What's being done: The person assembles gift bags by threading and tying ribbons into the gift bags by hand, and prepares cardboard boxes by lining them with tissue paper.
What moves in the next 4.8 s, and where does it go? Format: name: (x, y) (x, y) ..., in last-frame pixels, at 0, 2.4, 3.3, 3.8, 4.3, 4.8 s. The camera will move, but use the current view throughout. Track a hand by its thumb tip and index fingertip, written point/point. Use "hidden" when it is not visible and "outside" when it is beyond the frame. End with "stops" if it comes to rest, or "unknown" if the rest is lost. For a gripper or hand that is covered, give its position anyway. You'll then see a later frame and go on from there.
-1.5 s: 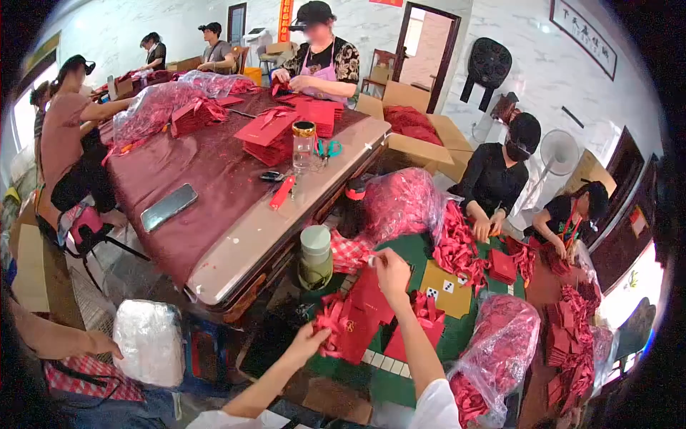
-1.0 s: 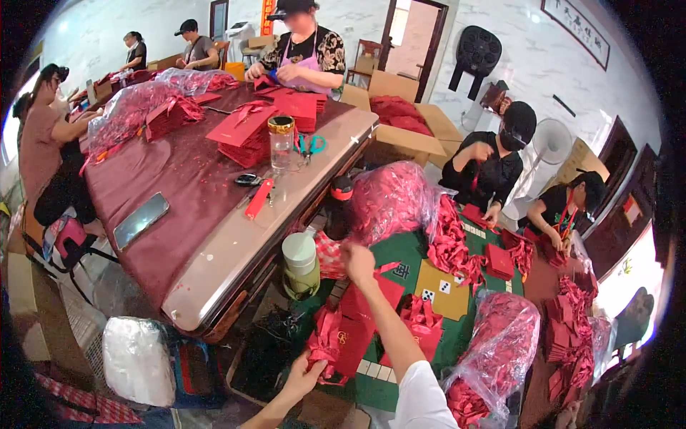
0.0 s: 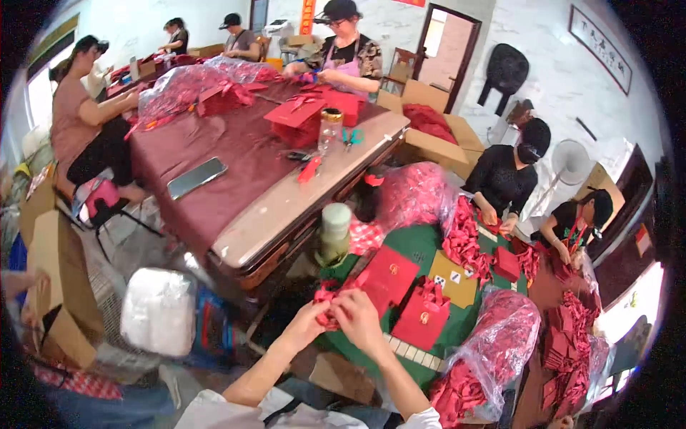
bunch of red ribbon scraps: (327, 304) (236, 388) hidden hidden hidden hidden
red gift bag with gold logo: (370, 295) (370, 295) (370, 295) (370, 295) (370, 295) (356, 305)
left hand: (326, 302)/(333, 297) (276, 382)/(280, 381) (221, 392)/(220, 392) (244, 383)/(242, 374) (289, 391)/(288, 388) (345, 330)/(359, 309)
right hand: (336, 310)/(336, 303) (257, 381)/(263, 383) (265, 372)/(269, 374) (265, 374)/(267, 374) (359, 398)/(358, 394) (371, 342)/(377, 340)

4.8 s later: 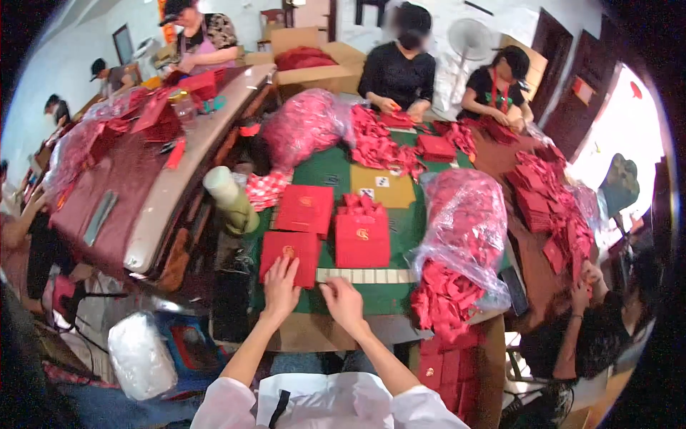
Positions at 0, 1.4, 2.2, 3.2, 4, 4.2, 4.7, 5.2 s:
red gift bag with gold logo: (289, 257) (336, 321) (336, 321) (343, 329) (346, 331) (345, 333) (343, 344) (339, 340)
red satin ribbon: hidden (352, 335) (355, 321) (363, 315) (356, 314) (356, 314) (352, 324) (366, 338)
left hand: (297, 287)/(296, 259) (350, 325)/(356, 328) (352, 331)/(350, 326) (347, 317)/(343, 301) (347, 322)/(352, 311) (347, 325)/(353, 314) (351, 328)/(345, 321) (358, 335)/(355, 333)
right hand: (323, 286)/(329, 281) (347, 345)/(349, 340) (361, 321)/(360, 319) (359, 315)/(364, 313) (359, 316)/(364, 316) (358, 318)/(363, 316) (364, 320)/(367, 318) (364, 330)/(366, 327)

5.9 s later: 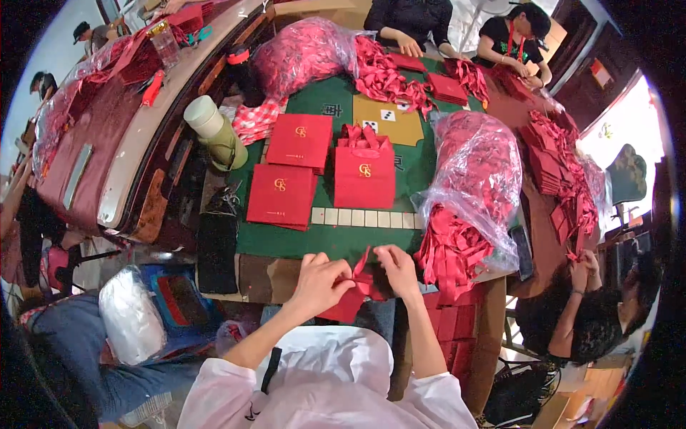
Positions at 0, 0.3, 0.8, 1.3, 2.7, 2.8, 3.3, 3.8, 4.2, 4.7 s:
red gift bag with gold logo: (343, 294) (334, 277) (334, 277) (331, 283) (329, 297) (329, 297) (338, 297) (337, 299) (345, 297) (339, 299)
red satin ribbon: (364, 275) (364, 276) (368, 260) (372, 272) (363, 272) (363, 273) (366, 273) (344, 280) (353, 297) (354, 296)
left hand: (355, 285)/(347, 279) (346, 260)/(337, 253) (371, 293)/(368, 288) (346, 288)/(346, 286) (316, 270)/(321, 266) (315, 272)/(322, 267) (324, 275)/(323, 273) (331, 285)/(326, 277) (338, 290)/(339, 288) (335, 287)/(337, 284)
right hand: (379, 250)/(379, 253) (377, 302)/(383, 300) (371, 265)/(370, 270) (386, 274)/(394, 271) (334, 282)/(341, 281) (332, 282)/(338, 281) (329, 281)/(336, 281) (344, 274)/(347, 270) (348, 282)/(347, 278) (342, 280)/(337, 276)

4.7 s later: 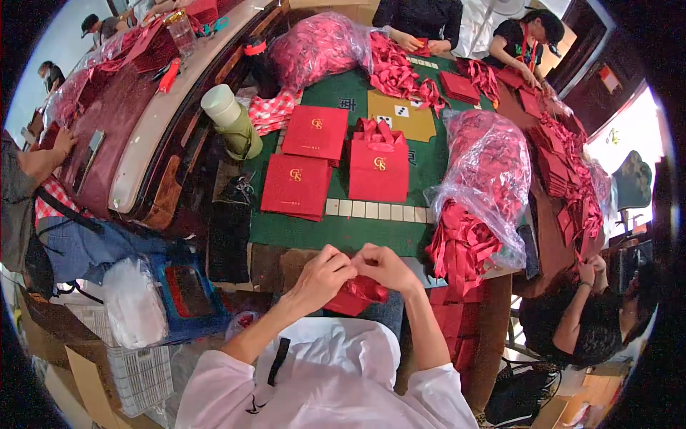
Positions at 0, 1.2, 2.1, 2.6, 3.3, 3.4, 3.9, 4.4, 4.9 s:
red gift bag with gold logo: (352, 290) (349, 290) (355, 292) (364, 277) (346, 242) (356, 249) (366, 260) (358, 264) (359, 261)
red satin ribbon: (367, 287) (364, 263) (363, 275) (375, 251) (385, 209) (391, 197) (382, 206) stops
red satin ribbon: hidden hidden hidden hidden hidden hidden hidden (450, 270) (414, 256)
left hand: (348, 278)/(350, 275) (352, 249)/(348, 238) (365, 257)/(360, 247) (350, 280)/(350, 246) (340, 263)/(343, 237) (355, 276)/(361, 249) (344, 270)/(347, 259) (336, 276)/(338, 264) (374, 291)/(383, 282)
right hand: (354, 271)/(350, 267) (373, 254)/(376, 252) (369, 251)/(373, 254) (398, 210)/(399, 217) (369, 229)/(368, 222) (366, 224)/(364, 221) (391, 237)/(398, 232) (436, 282)/(445, 280) (383, 293)/(387, 285)

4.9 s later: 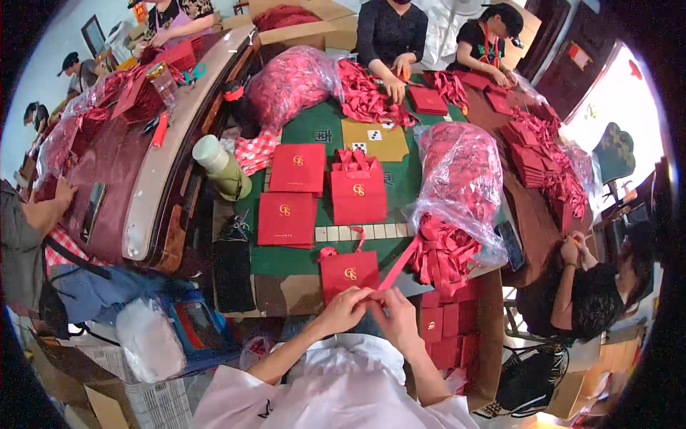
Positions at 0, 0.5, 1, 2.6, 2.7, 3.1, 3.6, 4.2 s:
red gift bag with gold logo: (350, 279) (350, 279) (353, 286) (352, 299) (353, 300) (349, 295) (355, 300) (341, 283)
red satin ribbon: (398, 268) (395, 270) (397, 267) (389, 274) (390, 274) (379, 290) (374, 283) (379, 280)
left hand: (367, 303)/(374, 294) (362, 294)/(366, 290) (354, 273)/(351, 258) (366, 288)/(363, 282) (366, 288)/(363, 282) (365, 287)/(365, 284) (366, 288)/(362, 281) (354, 269)/(347, 262)
right hand: (375, 304)/(377, 296) (379, 305)/(381, 303) (372, 279)/(375, 276) (371, 281)/(375, 281) (371, 282)/(374, 282) (372, 282)/(370, 285) (372, 266)/(373, 270) (394, 290)/(402, 290)

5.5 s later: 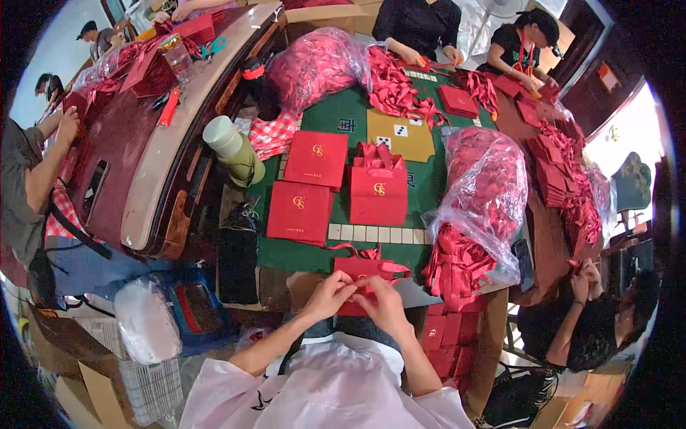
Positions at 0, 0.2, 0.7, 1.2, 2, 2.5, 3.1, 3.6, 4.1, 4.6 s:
red gift bag with gold logo: (362, 286) (362, 286) (359, 288) (360, 293) (361, 297) (361, 298) (369, 297) (367, 299) (367, 302) (365, 309)
red satin ribbon: (388, 271) (388, 272) (389, 270) (388, 273) (388, 274) (388, 274) (391, 278) (367, 290) (374, 296) (371, 286)
left hand: (354, 285)/(351, 285) (351, 284)/(347, 283) (347, 269)/(346, 256) (346, 271)/(345, 266) (343, 271)/(344, 269) (342, 273)/(344, 271) (346, 275)/(348, 271) (353, 284)/(352, 276) (358, 287)/(357, 285) (357, 284)/(354, 280)
right hand: (359, 295)/(363, 285) (354, 292)/(358, 284) (360, 274)/(366, 273) (358, 279)/(365, 279) (355, 284)/(361, 284) (356, 283)/(363, 284) (353, 284)/(359, 283) (364, 275)/(365, 272) (359, 277)/(360, 277) (375, 250)/(377, 253)

